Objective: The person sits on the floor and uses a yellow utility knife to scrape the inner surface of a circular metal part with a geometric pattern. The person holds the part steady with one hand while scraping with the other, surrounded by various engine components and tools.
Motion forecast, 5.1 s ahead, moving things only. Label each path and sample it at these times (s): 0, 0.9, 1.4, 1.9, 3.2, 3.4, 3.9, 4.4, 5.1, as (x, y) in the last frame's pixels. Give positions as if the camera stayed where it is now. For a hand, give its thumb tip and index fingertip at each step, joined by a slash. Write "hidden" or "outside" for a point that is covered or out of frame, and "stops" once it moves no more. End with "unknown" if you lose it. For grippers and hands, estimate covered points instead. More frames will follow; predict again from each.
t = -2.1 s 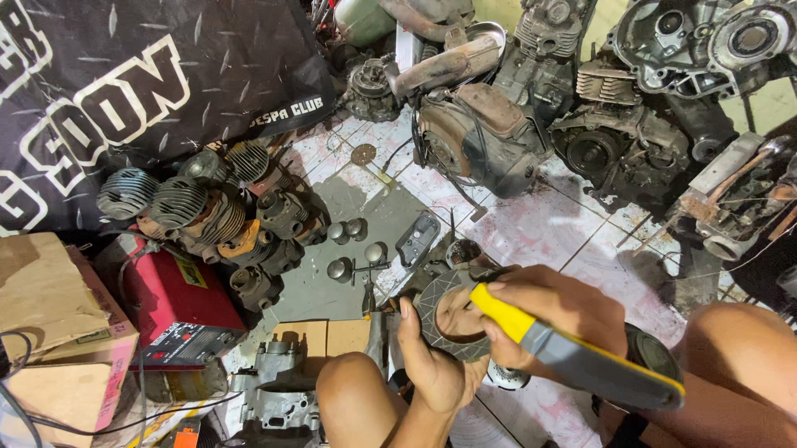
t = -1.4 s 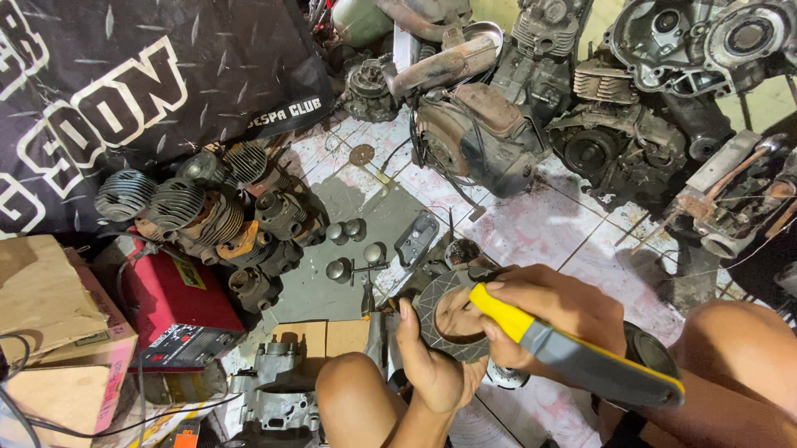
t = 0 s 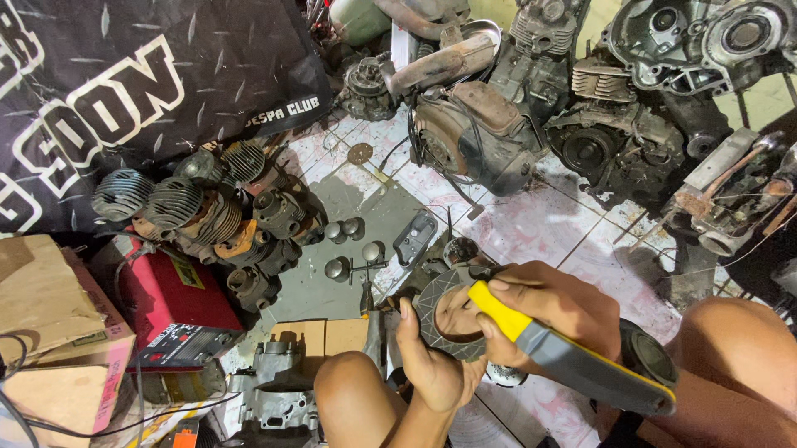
yellow and gray utility knife: (565, 356) (555, 368) (553, 373) (564, 362) (566, 365) (566, 366) (567, 369) (572, 364) (572, 362)
left hand: (401, 311)/(467, 271) (402, 312)/(456, 282) (403, 313)/(459, 278) (403, 316)/(451, 276) (402, 314)/(462, 277) (402, 316)/(468, 280) (402, 317)/(462, 286) (403, 316)/(469, 281) (403, 316)/(481, 332)
right hand: (480, 325)/(492, 290) (469, 343)/(484, 306) (475, 349)/(483, 313) (481, 331)/(496, 297) (481, 339)/(499, 292) (479, 339)/(498, 294) (478, 334)/(497, 300) (485, 334)/(501, 293) (485, 327)/(498, 295)

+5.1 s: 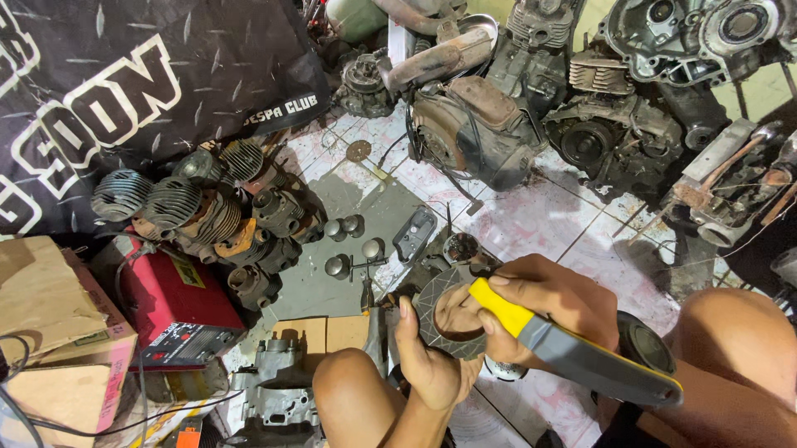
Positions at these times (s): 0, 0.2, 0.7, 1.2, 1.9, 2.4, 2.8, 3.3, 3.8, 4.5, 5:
dark metal ring with geometric pattern: (458, 311) (457, 311) (461, 318) (460, 319) (461, 322) (460, 322) (459, 321) (459, 324) (456, 328) (448, 325) (447, 327)
yellow and gray utility knife: (569, 352) (577, 338) (595, 277) (595, 278) (594, 276) (591, 292) (578, 316) (583, 323) (577, 365) (558, 365) (561, 369)
left hand: (402, 310)/(479, 325) (400, 305)/(464, 311) (403, 298)/(475, 275) (404, 301)/(482, 281) (404, 303)/(479, 283) (404, 302)/(491, 295) (406, 301)/(483, 334) (404, 303)/(486, 296) (405, 307)/(492, 297) (394, 302)/(483, 307) (391, 306)/(491, 310)
right hand: (483, 319)/(494, 286) (490, 312)/(572, 299) (507, 291)/(506, 264) (504, 290)/(507, 261) (507, 292)/(506, 267) (498, 303)/(506, 274) (487, 326)/(488, 291) (491, 327)/(492, 292) (489, 340)/(481, 312) (481, 345)/(470, 318) (487, 348)/(473, 318)

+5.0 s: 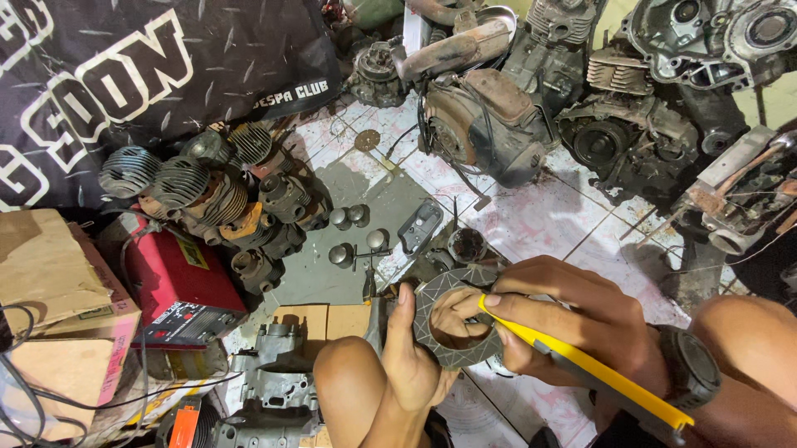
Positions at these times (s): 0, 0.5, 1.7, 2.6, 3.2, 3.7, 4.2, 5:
dark metal ring with geometric pattern: (460, 317) (461, 319) (463, 318) (471, 321) stops
yellow and gray utility knife: (582, 363) (587, 366) (591, 369) (590, 368) (599, 370) (602, 369) (596, 366) (593, 367)
left hand: (403, 294)/(504, 303) (416, 302)/(504, 347) (415, 298)/(496, 352) (418, 299)/(501, 298) (420, 299)/(509, 289) (420, 298)/(514, 301) (421, 299)/(510, 288) (424, 299)/(514, 286)
right hand: (504, 339)/(492, 307) (504, 342)/(498, 311) (510, 344)/(500, 311) (512, 342)/(504, 308) (513, 345)/(504, 310) (513, 342)/(508, 308) (515, 341)/(502, 309) (515, 347)/(500, 309)

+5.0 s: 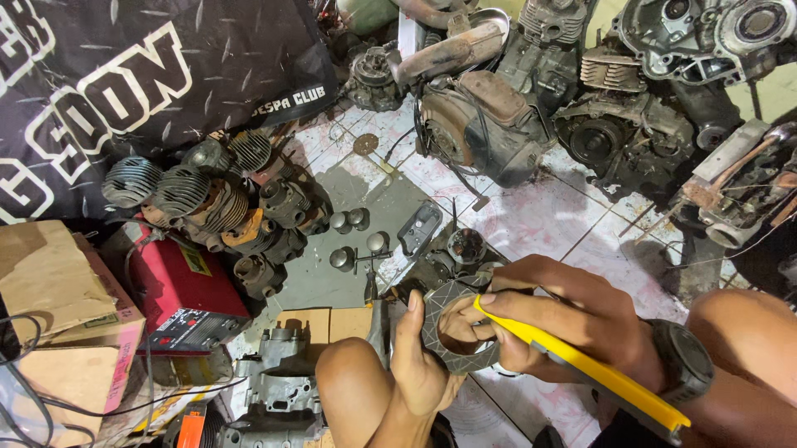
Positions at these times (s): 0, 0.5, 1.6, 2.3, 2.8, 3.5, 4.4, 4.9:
yellow and gray utility knife: (578, 361) (579, 360) (588, 364) (585, 357) (658, 307) (585, 329) (584, 351) (584, 355)
left hand: (418, 299)/(506, 285) (417, 300)/(506, 283) (417, 302)/(509, 303) (417, 302)/(503, 288) (419, 290)/(499, 313) (421, 296)/(491, 275) (425, 307)/(486, 278) (424, 310)/(484, 281)
right hand: (503, 343)/(488, 307) (505, 342)/(490, 305) (506, 338)/(499, 309) (507, 341)/(495, 305) (560, 290)/(571, 256) (487, 317)/(489, 291) (486, 335)/(487, 297) (488, 338)/(487, 300)

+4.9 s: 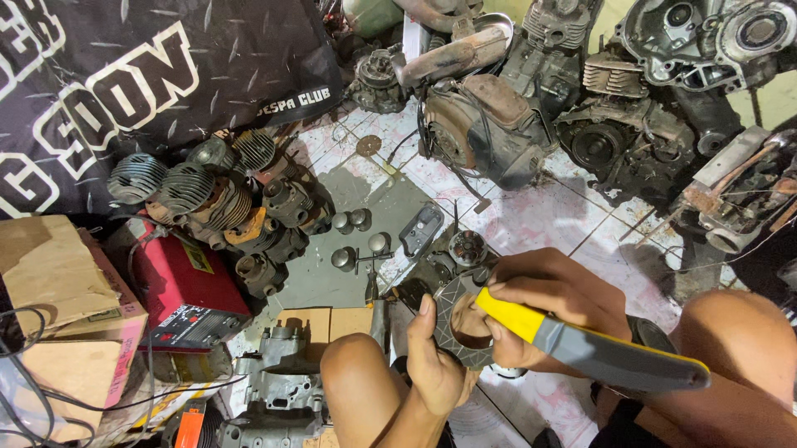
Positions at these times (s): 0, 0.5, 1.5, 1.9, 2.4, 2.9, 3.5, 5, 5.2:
dark metal ring with geometric pattern: (473, 320) (481, 316) (483, 296) stops
yellow and gray utility knife: (585, 346) (584, 356) (551, 377) (540, 386) (538, 387) (537, 386) (545, 391) (553, 393) (553, 393)
left hand: (428, 305)/(487, 277) (430, 310)/(494, 274) (412, 306)/(483, 274) (427, 297)/(494, 256) (439, 313)/(489, 271) (443, 335)/(478, 307) (480, 356)/(436, 300) (483, 362)/(434, 299) (483, 362)/(433, 302)
right hand: (492, 329)/(490, 293) (495, 323)/(488, 296) (482, 351)/(473, 313) (478, 325)/(465, 307) (480, 324)/(462, 309) (479, 326)/(462, 314) (478, 343)/(474, 323) (481, 338)/(462, 324) (479, 345)/(465, 327)

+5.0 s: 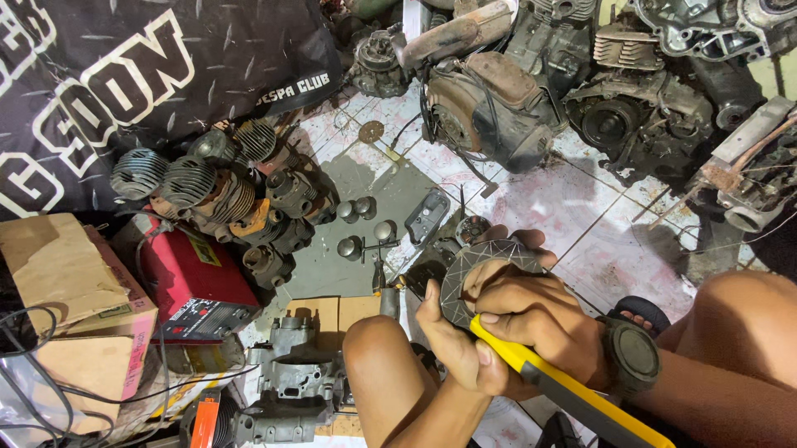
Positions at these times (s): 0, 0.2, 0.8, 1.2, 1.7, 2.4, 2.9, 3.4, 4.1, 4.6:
dark metal ring with geometric pattern: (492, 286) (492, 286) (492, 287) (491, 285) (483, 288) (478, 287) stops
yellow and gray utility knife: (567, 388) (567, 388) (566, 388) (566, 385) (636, 309) (588, 296) (597, 302) (608, 277) (577, 289) (571, 310)
left hand: (493, 357)/(440, 292) (492, 356)/(439, 295) (441, 300)/(483, 298) (486, 349)/(440, 290) (421, 282)/(501, 264) (421, 277)/(482, 238) (419, 276)/(484, 239) (412, 275)/(472, 244) (415, 277)/(474, 234) (416, 287)/(467, 319)
right hand: (489, 331)/(470, 317) (487, 339)/(473, 321) (487, 342)/(478, 326) (489, 335)/(482, 325) (524, 285)/(528, 252) (499, 292)/(505, 271) (507, 297)/(502, 281) (516, 298)/(508, 271) (497, 296)/(502, 262) (488, 293)/(494, 270)

